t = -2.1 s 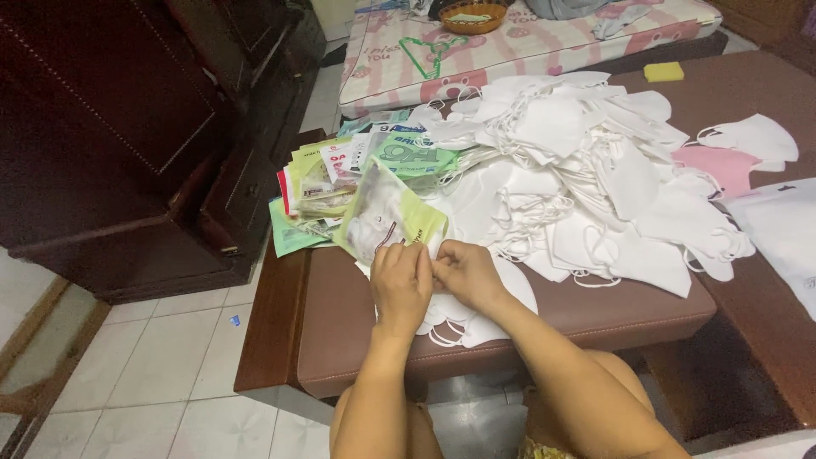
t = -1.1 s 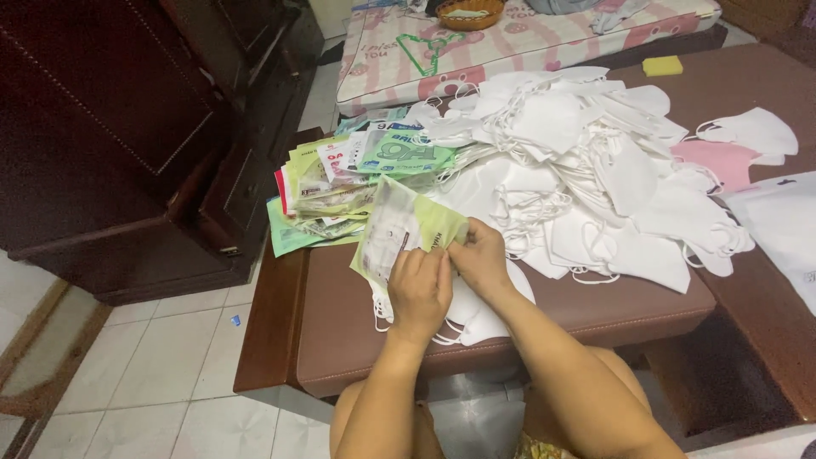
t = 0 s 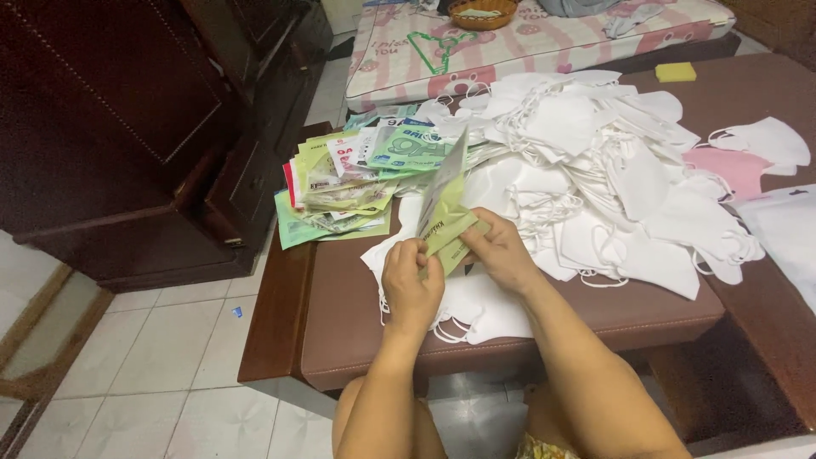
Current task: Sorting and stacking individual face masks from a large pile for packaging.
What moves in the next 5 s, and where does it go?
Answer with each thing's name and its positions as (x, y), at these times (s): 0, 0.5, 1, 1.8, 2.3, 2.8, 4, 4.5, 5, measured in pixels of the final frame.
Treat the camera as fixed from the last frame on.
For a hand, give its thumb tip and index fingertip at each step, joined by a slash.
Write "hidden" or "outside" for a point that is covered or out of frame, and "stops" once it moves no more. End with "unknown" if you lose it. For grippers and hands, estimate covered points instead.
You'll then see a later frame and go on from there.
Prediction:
green mask pouch: (446, 204) (459, 216) (430, 217) (431, 222) (421, 240) (399, 220) outside (810, 234) (810, 234)
left hand: (428, 260)/(427, 253) (430, 260)/(429, 256) (419, 257)/(418, 259) (375, 250)/(342, 215) (401, 249)/(378, 232) (365, 229)/(370, 231) (354, 241)/(362, 236) (355, 239)/(362, 234) (349, 236)/(361, 234)
right hand: (462, 227)/(454, 226) (463, 232)/(457, 236) (458, 258)/(463, 207) (484, 219)/(477, 205) (473, 213)/(471, 216) (433, 251)/(437, 229) outside (806, 153)/outside (432, 276)/(429, 228)

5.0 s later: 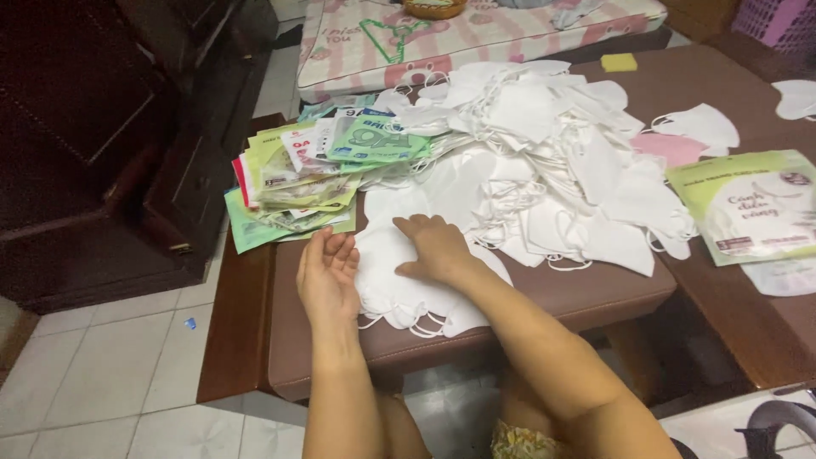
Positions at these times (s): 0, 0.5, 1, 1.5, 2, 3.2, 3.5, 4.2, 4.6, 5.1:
stack of white face masks: hidden (391, 265) (394, 255) (343, 242) (347, 244) (389, 248) (379, 245) (380, 248) (390, 266) (381, 245)
white face mask: hidden hidden hidden (403, 266) (404, 267) (403, 249) hidden hidden hidden hidden
white face mask: (469, 303) (469, 303) (469, 303) (469, 303) (469, 303) (469, 303) (469, 303) (468, 244) (403, 261) hidden
left hand: (315, 232)/(327, 230) (322, 235)/(333, 233) (373, 240)/(369, 227) (322, 244)/(313, 229) (324, 243)/(319, 228) (380, 231)/(338, 215) (355, 243)/(351, 222) (358, 242)/(360, 225) (392, 249)/(391, 242) (355, 241)/(353, 220)
right hand: (402, 269)/(397, 221) (414, 250)/(408, 224) (419, 215)/(415, 217) (409, 262)/(412, 225) (409, 260)/(415, 229) (410, 219)/(410, 193) (442, 240)/(451, 234) (487, 220)/(482, 210) (398, 232)/(399, 214) (480, 276)/(488, 243)

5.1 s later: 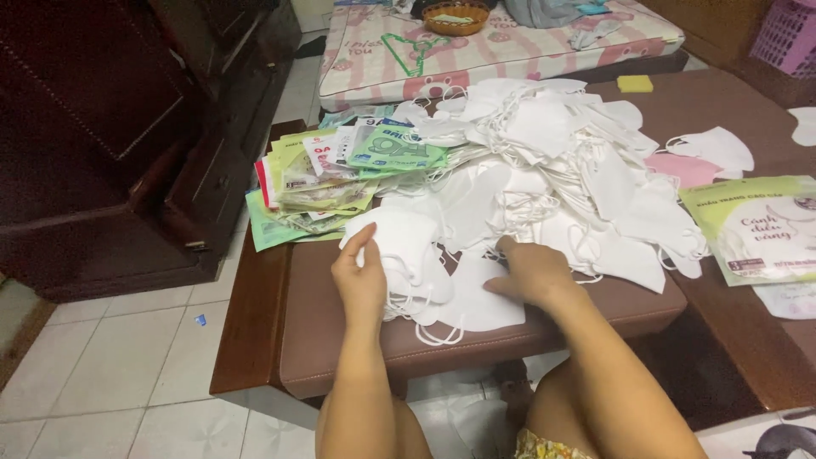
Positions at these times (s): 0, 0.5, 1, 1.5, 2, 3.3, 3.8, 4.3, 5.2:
stack of white face masks: (398, 250) (391, 247) (413, 268) (393, 252) (397, 250) (399, 252) (401, 254) (407, 270) (374, 233)
white face mask: (482, 296) (499, 232) (424, 259) hidden hidden hidden hidden hidden hidden
white face mask: hidden hidden hidden hidden (472, 206) (486, 208) (479, 234) (443, 265) hidden
left hand: (373, 244)/(372, 224) (369, 246)/(372, 228) (400, 251)/(399, 247) (369, 247)/(343, 219) (375, 245)/(375, 229) (379, 246)/(381, 230) (380, 241)/(380, 229) (395, 236)/(408, 230) (341, 229)/(346, 233)
right hand: (495, 285)/(502, 252) (525, 215)/(525, 205) (427, 225)/(431, 210) (480, 191)/(477, 180) (515, 190)/(504, 164) (507, 184)/(510, 178) (484, 203)/(480, 198) (439, 225)/(435, 227) (478, 211)/(481, 212)

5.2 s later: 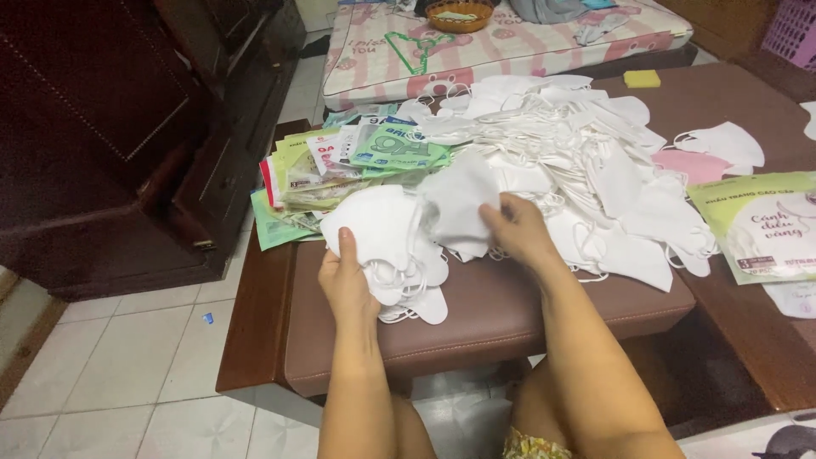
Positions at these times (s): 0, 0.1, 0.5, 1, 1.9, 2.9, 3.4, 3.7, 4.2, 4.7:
stack of white face masks: (377, 232) (382, 233) (399, 250) (410, 256) (405, 262) (395, 244) (411, 263) (414, 266) (421, 269) (339, 232)
white face mask: (459, 198) (478, 186) (450, 237) hidden hidden hidden hidden hidden hidden hidden
white face mask: hidden hidden hidden (477, 215) (443, 228) hidden hidden hidden hidden hidden
white face mask: hidden hidden hidden hidden hidden (497, 212) (433, 253) (430, 264) hidden hidden
left hand: (345, 229)/(350, 233) (353, 230)/(352, 231) (383, 238)/(377, 225) (396, 246)/(363, 222) (374, 223)/(395, 228) (370, 238)/(368, 238) (406, 244)/(405, 244) (405, 237)/(413, 246) (339, 228)/(395, 235) (299, 235)/(310, 240)
right hand: (481, 210)/(484, 211) (498, 193)/(497, 191) (477, 223)/(466, 219) (482, 209)/(495, 193) (456, 211)/(453, 206) (525, 194)/(528, 187) (436, 222)/(440, 219) (427, 234)/(429, 230) (429, 229)/(435, 212) (431, 243)/(432, 226)

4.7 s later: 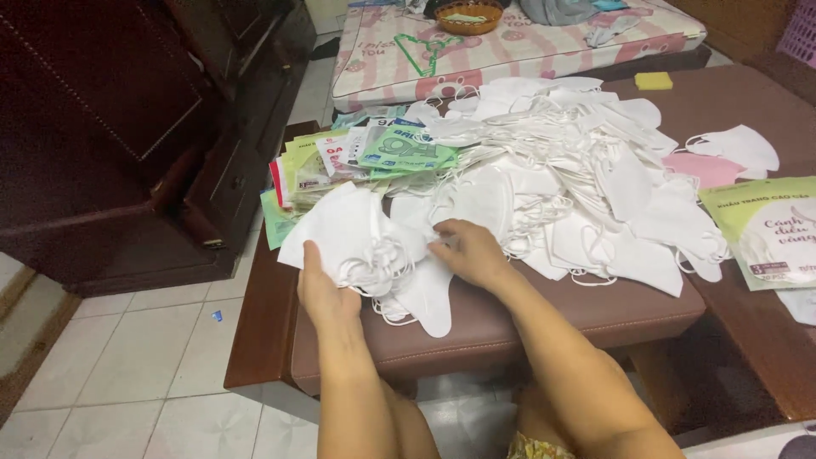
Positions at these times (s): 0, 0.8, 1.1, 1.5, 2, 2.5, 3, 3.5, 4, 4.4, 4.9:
stack of white face masks: (344, 235) (345, 237) (349, 236) (398, 259) (378, 244) (331, 237) (327, 237) (354, 242) (378, 244) (340, 231) (334, 231)
white face mask: (427, 293) (425, 297) (460, 243) (420, 255) (391, 244) hidden hidden hidden hidden hidden hidden
white face mask: hidden hidden hidden hidden hidden (480, 212) (470, 216) (461, 197) (416, 231) hidden hidden
left hand: (305, 237)/(316, 242) (326, 234)/(320, 235) (336, 238)/(320, 235) (378, 246)/(379, 236) (351, 238)/(346, 237) (299, 245)/(295, 250) (296, 244)/(290, 245) (329, 240)/(322, 240) (368, 235)/(357, 236) (310, 240)/(313, 237) (309, 243)/(309, 239)
right hand: (436, 246)/(437, 229) (437, 267)/(440, 262) (471, 225)/(475, 215) (434, 229)/(446, 193) (443, 214)/(447, 196) (424, 261)/(437, 222) (482, 203)/(478, 200) (489, 201)/(490, 197) (438, 234)/(442, 232) (426, 250)/(424, 237) (422, 261)/(425, 250)

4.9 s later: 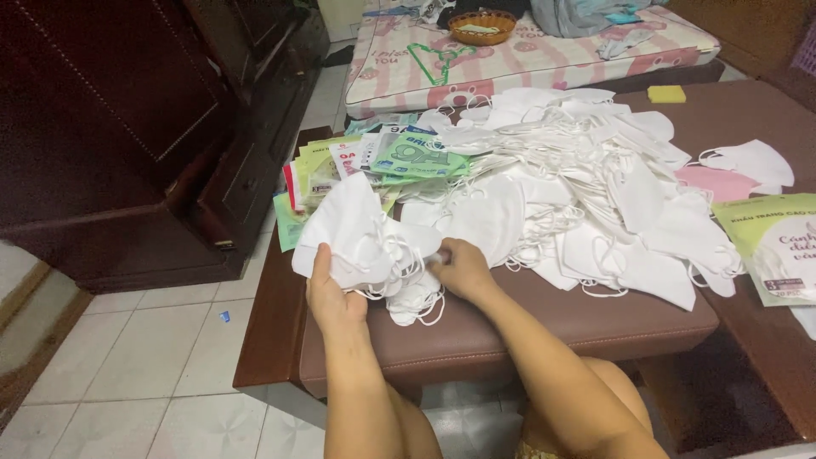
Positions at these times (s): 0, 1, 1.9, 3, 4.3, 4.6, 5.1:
stack of white face masks: (347, 235) (343, 236) (350, 235) (396, 248) (348, 237) (383, 244) (343, 235)
white face mask: (487, 218) (487, 218) (478, 225) (428, 234) hidden hidden hidden
white face mask: hidden hidden hidden hidden (452, 197) (412, 231) hidden
left hand: (322, 246)/(321, 242) (316, 243)/(310, 243) (326, 240)/(317, 242) (384, 239)/(367, 236) (328, 239)/(308, 242) (369, 237)/(353, 237) (319, 242)/(309, 244)
right hand: (432, 266)/(436, 256) (453, 253)/(462, 228) (496, 230)/(512, 196) (468, 220)/(470, 217) (493, 204)/(491, 200) (444, 229)/(449, 225) (428, 266)/(431, 242)

